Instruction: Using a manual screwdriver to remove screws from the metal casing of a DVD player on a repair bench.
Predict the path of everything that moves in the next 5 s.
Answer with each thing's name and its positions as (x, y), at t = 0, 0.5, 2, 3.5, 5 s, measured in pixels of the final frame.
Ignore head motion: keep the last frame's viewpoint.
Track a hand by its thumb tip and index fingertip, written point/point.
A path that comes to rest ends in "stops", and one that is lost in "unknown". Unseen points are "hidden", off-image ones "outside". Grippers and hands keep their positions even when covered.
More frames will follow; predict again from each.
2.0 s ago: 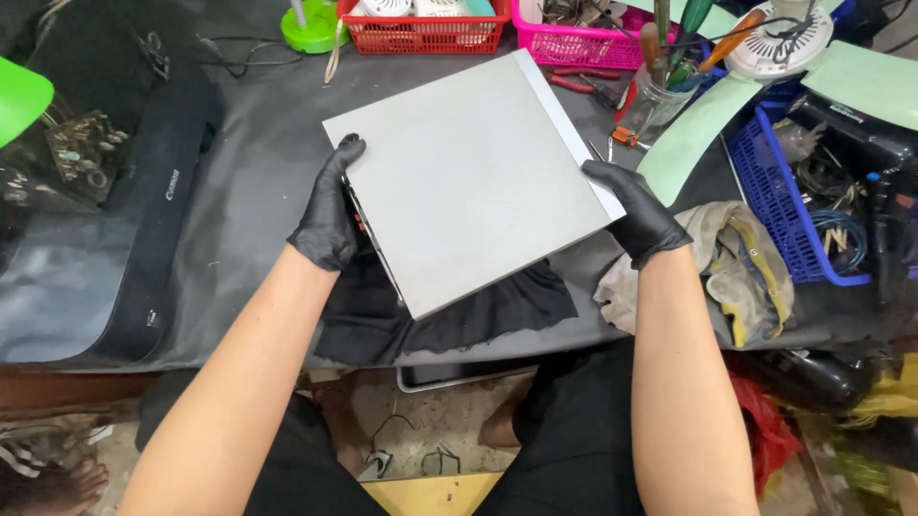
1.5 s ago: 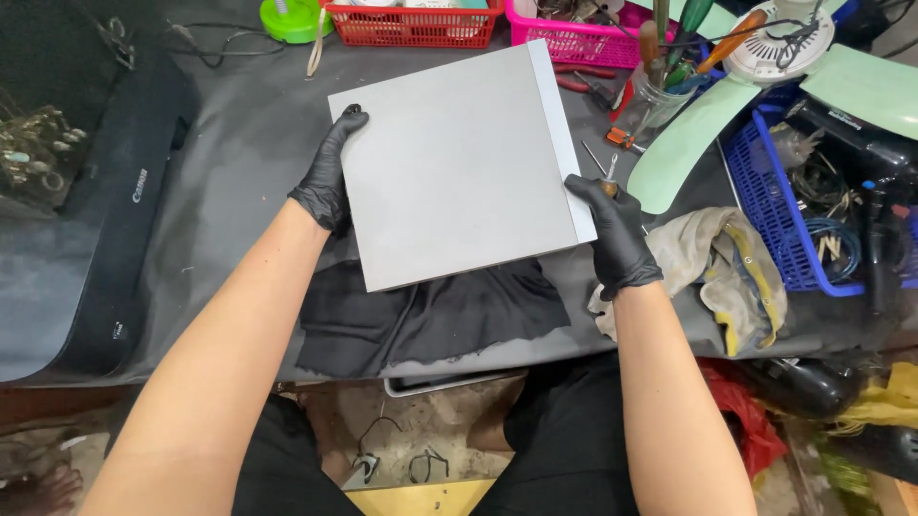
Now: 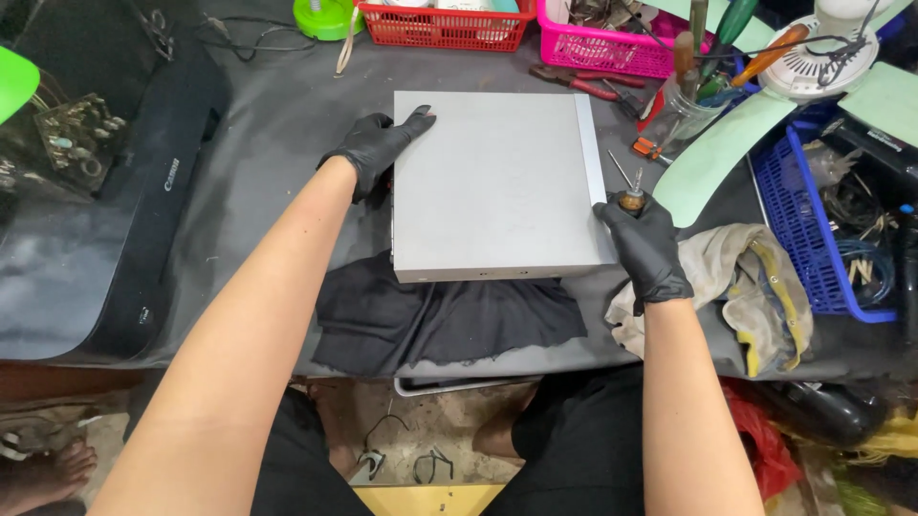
stubby orange and black screwdriver: (633, 201) (633, 200) (631, 205) (680, 201) (485, 327)
small metal screw: hidden hidden hidden (358, 233) (430, 316)
left hand: (438, 116)/(392, 130) (435, 112)/(391, 119) (329, 142)/(319, 132) (356, 239)/(356, 233) (439, 313)/(441, 302)
right hand: (588, 210)/(602, 205) (593, 209)/(603, 205) (606, 211)/(603, 203) (654, 186)/(659, 195) (428, 320)/(434, 313)

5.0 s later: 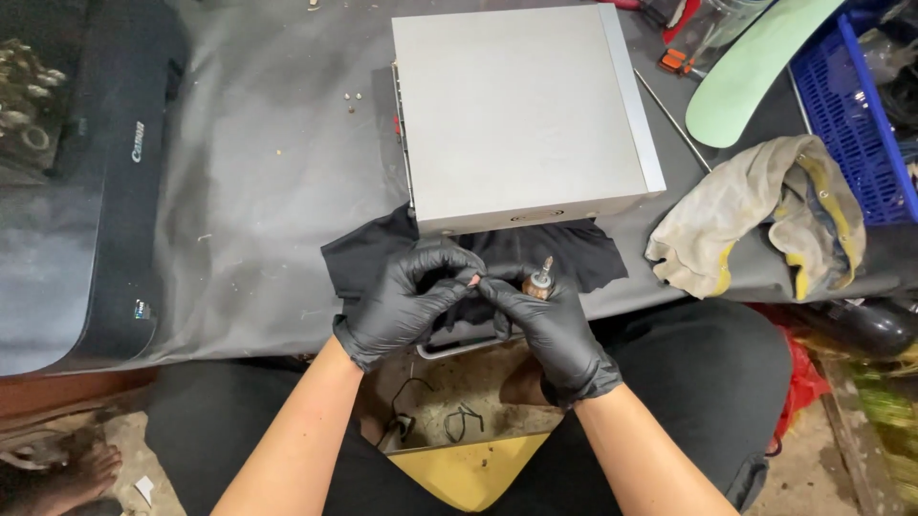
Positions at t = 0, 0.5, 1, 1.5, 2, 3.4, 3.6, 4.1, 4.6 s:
stubby orange and black screwdriver: (539, 285) (639, 253) (631, 247) (623, 242) (614, 250) (619, 250) (619, 245) (650, 239) (640, 259)
small metal screw: (475, 280) (596, 223) (599, 225) (599, 216) stops
left hand: (484, 275)/(486, 263) (453, 246)/(442, 215) (448, 228)/(426, 184) stops
right hand: (474, 284)/(478, 275) (593, 220)/(602, 214) (596, 228)/(605, 216) (593, 221)/(604, 216) (597, 227)/(607, 219) (603, 221)/(609, 215) (604, 222)/(611, 214) (629, 228)/(646, 210) (635, 269)/(639, 249)

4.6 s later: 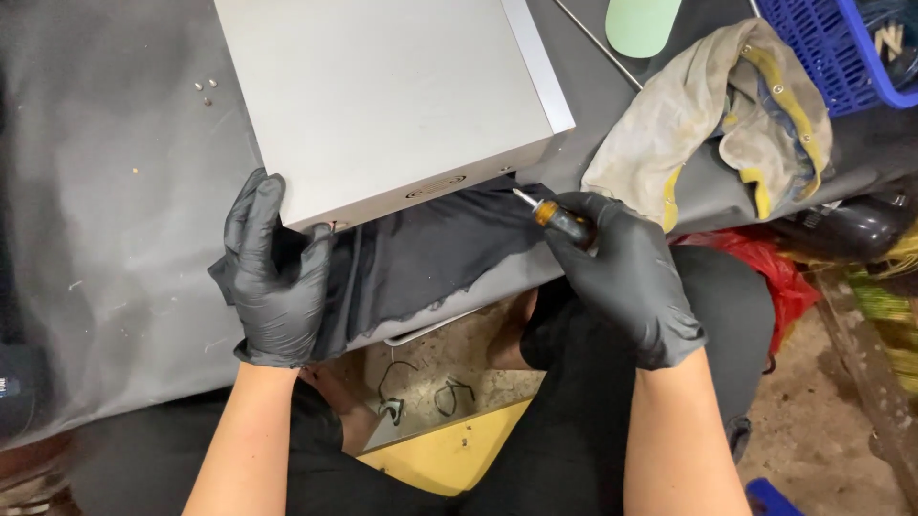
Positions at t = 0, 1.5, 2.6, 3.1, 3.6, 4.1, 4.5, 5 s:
stubby orange and black screwdriver: (554, 216) (521, 209) (535, 213) (537, 205) (536, 215) stops
left hand: (329, 224)/(274, 184) (324, 226)/(272, 187) (325, 229)/(274, 189) (491, 237)/(488, 218) (463, 289)/(462, 275) (481, 181)/(466, 66) (465, 193)/(464, 66) (464, 191)/(464, 65)
right hand: (547, 230)/(554, 204) (518, 217)/(536, 204) (533, 233)/(554, 215) (558, 217)/(557, 195) (533, 242)/(558, 213) (532, 243)/(568, 202) (512, 250)/(542, 217) (533, 238)/(552, 201)

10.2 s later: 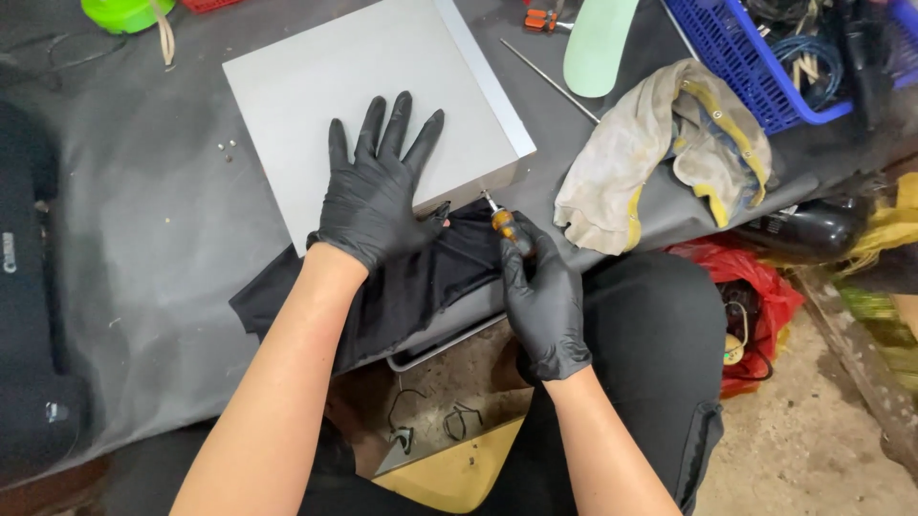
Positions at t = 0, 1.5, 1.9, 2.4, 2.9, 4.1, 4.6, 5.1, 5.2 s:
stubby orange and black screwdriver: (508, 228) (549, 227) (552, 230) (496, 255) (448, 251) (451, 264) (443, 266) (436, 268) (436, 268)
small metal screw: (228, 158) (228, 158) (228, 158) (228, 158) hidden hidden (337, 253) stops
left hand: (445, 230)/(438, 114) (478, 203)/(473, 129) (475, 212)/(472, 132) (205, 165)/(190, 158) (220, 162)/(214, 150) (312, 283)/(322, 275) (331, 261)/(331, 265) (327, 252)/(324, 252) (327, 251)/(323, 253)
right hand: (513, 248)/(521, 218) (561, 236)/(542, 257) (565, 233)/(544, 257) (490, 277)/(490, 258) (452, 273)/(441, 273) (455, 282)/(445, 282) (445, 289)/(434, 281) stops

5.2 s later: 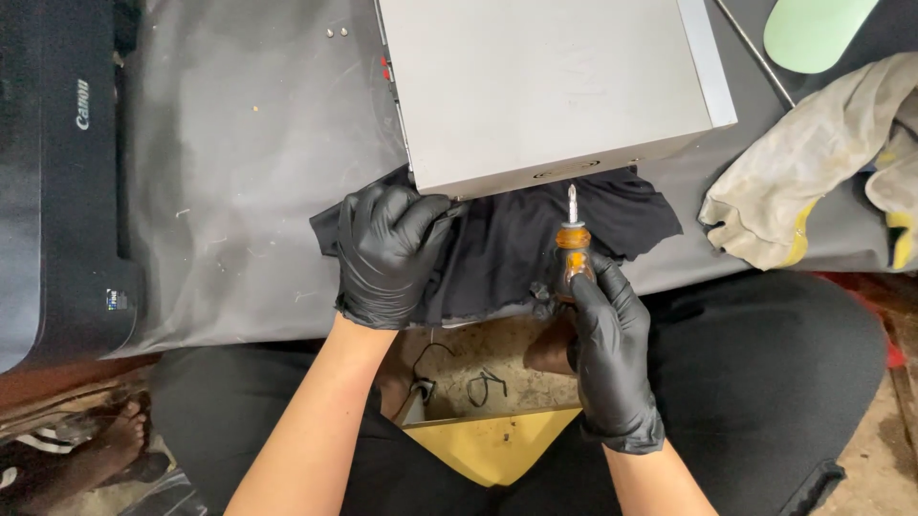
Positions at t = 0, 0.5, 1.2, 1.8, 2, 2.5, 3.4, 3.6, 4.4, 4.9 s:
stubby orange and black screwdriver: (574, 248) (566, 251) (489, 254) (487, 253) (488, 249) (497, 250) (522, 246) (649, 219) outside outside
small metal screw: (458, 201) (457, 201) (458, 203) (454, 204) (456, 203) (456, 203) (407, 204) stops
left hand: (450, 200)/(443, 201) (444, 197)/(433, 207) (449, 200)/(414, 202) (447, 198)/(408, 201) (449, 198)/(409, 202) (435, 201)/(410, 201) (377, 244)/(373, 230) (378, 238)/(377, 219) (448, 79)/(410, 64) (412, 80)/(391, 70)
right hand: (580, 276)/(561, 254) (568, 277)/(556, 272) (497, 279)/(504, 253) (497, 283)/(501, 247) (492, 277)/(505, 242) (510, 273)/(513, 245) (525, 269)/(532, 236) (648, 234)/(645, 203) (708, 6)/(684, 20) outside/(689, 7)

